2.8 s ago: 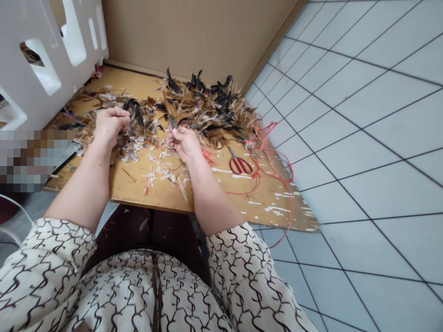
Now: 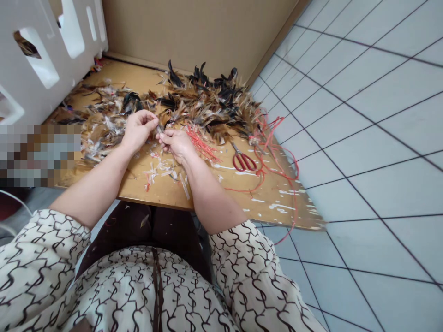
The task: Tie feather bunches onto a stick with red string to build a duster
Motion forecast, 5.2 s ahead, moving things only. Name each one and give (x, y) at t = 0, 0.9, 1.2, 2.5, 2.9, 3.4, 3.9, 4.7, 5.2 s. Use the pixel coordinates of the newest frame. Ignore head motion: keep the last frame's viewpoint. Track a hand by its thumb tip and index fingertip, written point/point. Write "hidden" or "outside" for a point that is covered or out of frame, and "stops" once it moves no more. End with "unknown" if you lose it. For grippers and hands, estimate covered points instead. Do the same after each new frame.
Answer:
small bunch of brown feathers: (161, 127) (170, 120) (170, 120) (163, 128) (160, 130) (176, 120) (172, 121) (163, 130) (163, 130)
left hand: (158, 121)/(156, 123) (127, 127)/(129, 125) (128, 115)/(128, 114) (162, 139)/(159, 131) (156, 136)/(155, 124) (137, 120)/(135, 117) (135, 132)/(136, 132) (155, 135)/(154, 134) (152, 127)/(150, 127)
right hand: (157, 134)/(157, 137) (165, 128)/(164, 129) (165, 128)/(165, 130) (158, 131)/(161, 136) (156, 138)/(162, 142) (172, 125)/(172, 127) (167, 127)/(168, 131) (160, 131)/(163, 137) (162, 134)/(166, 141)

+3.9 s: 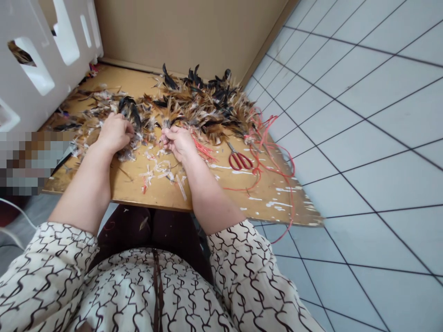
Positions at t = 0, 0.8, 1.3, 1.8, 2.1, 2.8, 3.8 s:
small bunch of brown feathers: (167, 123) (158, 132) (158, 132) (165, 128) (166, 128) (158, 130) (154, 132)
left hand: (131, 135)/(132, 135) (150, 137)/(150, 137) (147, 129)/(146, 129) (144, 140)/(143, 136) (142, 134)/(140, 135) (149, 123)/(147, 125) (143, 122)/(143, 123)
right hand: (162, 129)/(163, 133) (155, 134)/(159, 139) (158, 136)/(162, 143) (163, 129)/(166, 134) (160, 129)/(164, 136) (160, 132)/(163, 134) (153, 137)/(156, 142)

